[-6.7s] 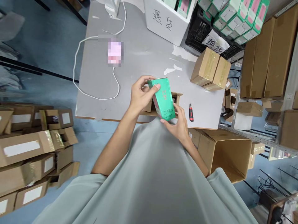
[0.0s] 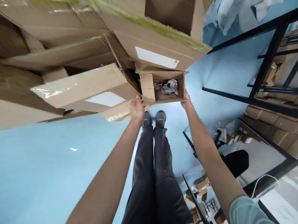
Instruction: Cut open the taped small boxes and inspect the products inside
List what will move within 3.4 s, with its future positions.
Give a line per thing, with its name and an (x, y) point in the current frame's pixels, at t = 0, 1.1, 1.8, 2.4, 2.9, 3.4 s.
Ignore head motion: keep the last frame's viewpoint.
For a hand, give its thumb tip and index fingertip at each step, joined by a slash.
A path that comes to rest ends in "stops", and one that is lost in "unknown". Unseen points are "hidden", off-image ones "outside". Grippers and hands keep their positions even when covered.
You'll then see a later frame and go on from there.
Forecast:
right hand: (183, 85)/(179, 88) outside outside outside outside outside

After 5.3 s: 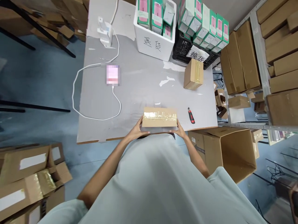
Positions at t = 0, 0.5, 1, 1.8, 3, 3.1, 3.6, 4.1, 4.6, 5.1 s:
small taped cardboard box: (160, 118) (162, 115) (160, 115) (161, 114) (160, 113) (160, 113) (161, 112) (162, 110) (162, 113) (167, 116)
left hand: (152, 131)/(145, 114) (149, 117)/(148, 113) (148, 118)/(144, 116) (144, 115)/(145, 114) unknown
right hand: (169, 131)/(176, 116) (173, 117)/(172, 116) unknown

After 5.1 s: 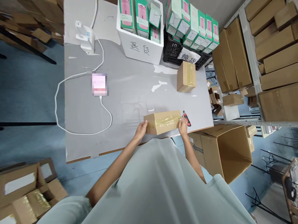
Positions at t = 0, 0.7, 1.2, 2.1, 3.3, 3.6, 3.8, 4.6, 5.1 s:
small taped cardboard box: (162, 122) (154, 122) (161, 121) (146, 124) (176, 116) (186, 115) (180, 115) (171, 116) (171, 116)
left hand: (148, 119)/(148, 123) (140, 124)/(140, 123) unknown
right hand: (181, 117)/(182, 114) (166, 119)/(167, 111) (180, 115)/(182, 109) (162, 121)/(164, 115) (178, 120)/(172, 115) (189, 119)/(182, 116) (182, 120)/(178, 116) (183, 84)/(189, 82) (193, 80)/(193, 73)

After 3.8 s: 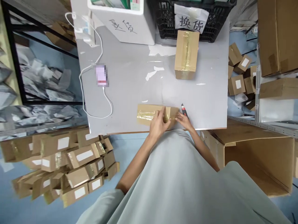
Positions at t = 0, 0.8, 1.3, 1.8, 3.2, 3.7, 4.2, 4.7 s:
small taped cardboard box: (157, 115) (148, 114) (148, 114) (150, 114) (141, 114) (141, 114) (144, 113) (147, 112)
small taped cardboard box: (187, 54) (187, 54) (196, 50) (200, 45) stops
red and black utility knife: (184, 111) (184, 111) (184, 111) (184, 111) (140, 116) (138, 115) (155, 113) (172, 111)
left hand: (169, 118)/(164, 107) (182, 73)/(181, 69) (192, 93)/(195, 87) (136, 107)/(129, 99) (139, 123)/(138, 103) (139, 123)/(138, 102) (139, 121)/(138, 101) (141, 111)/(134, 100)
right hand: (173, 117)/(174, 111) (178, 68)/(193, 64) (201, 59)/(203, 48) (184, 101)/(194, 94) (136, 118)/(143, 115) (135, 116)/(142, 113) unknown

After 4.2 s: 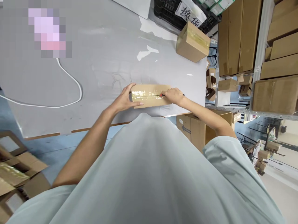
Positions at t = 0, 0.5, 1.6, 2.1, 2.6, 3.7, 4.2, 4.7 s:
small taped cardboard box: (150, 96) (154, 95) (153, 95) (152, 95) (153, 95) (140, 95) (154, 100) (155, 98)
red and black utility knife: (163, 96) (177, 95) (179, 93) (176, 94) (176, 94) (168, 102) (173, 100) (156, 107)
left hand: (145, 105)/(135, 84) (148, 94)/(132, 82) (145, 91)/(132, 82) (145, 92)/(132, 82) (145, 92)/(132, 83) (118, 90)/(110, 83) (138, 93)/(140, 92) (140, 95)/(140, 92)

